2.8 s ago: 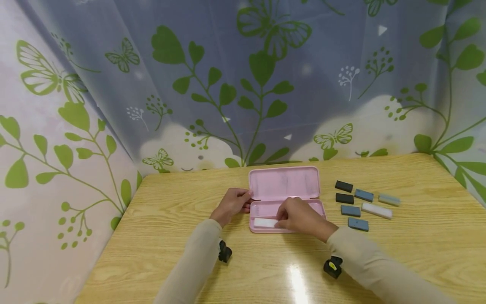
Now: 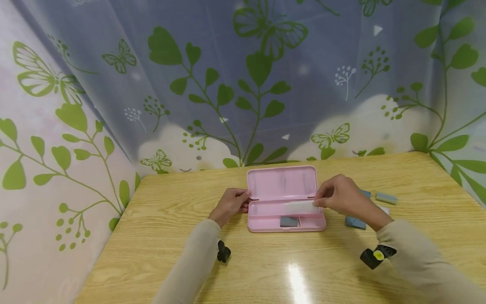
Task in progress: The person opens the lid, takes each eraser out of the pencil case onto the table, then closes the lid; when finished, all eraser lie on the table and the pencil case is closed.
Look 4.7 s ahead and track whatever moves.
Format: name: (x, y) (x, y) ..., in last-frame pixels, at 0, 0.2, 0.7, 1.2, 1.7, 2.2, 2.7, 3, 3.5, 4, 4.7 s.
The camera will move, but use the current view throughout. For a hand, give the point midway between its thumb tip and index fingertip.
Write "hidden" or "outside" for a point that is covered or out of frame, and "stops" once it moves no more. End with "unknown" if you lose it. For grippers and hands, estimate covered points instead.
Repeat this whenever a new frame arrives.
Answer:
long white eraser: (301, 207) (319, 204) (352, 204) (375, 215) (386, 222) stops
right hand: (311, 201) (324, 199) (356, 201) (380, 211) (391, 216) (393, 218) (380, 214) (356, 214) (315, 214) (295, 218) (291, 220)

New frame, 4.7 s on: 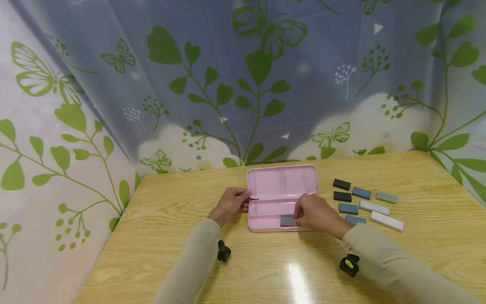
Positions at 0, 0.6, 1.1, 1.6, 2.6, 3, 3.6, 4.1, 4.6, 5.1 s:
dark grey eraser: (289, 221) (288, 222) (288, 222) (302, 211) (370, 203) (388, 205) (403, 211) stops
right hand: (292, 219) (292, 219) (291, 218) (304, 208) (369, 200) (389, 204) (403, 207) (404, 207) (400, 204) (351, 192)

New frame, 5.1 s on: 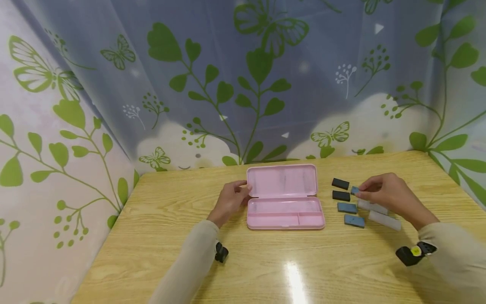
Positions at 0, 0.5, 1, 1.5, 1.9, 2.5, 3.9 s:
left hand: (251, 183) (249, 176) (247, 174) (247, 176) (246, 182) (258, 197) unknown
right hand: (350, 191) (315, 178) (308, 177) (312, 176) (311, 185) (311, 195) unknown

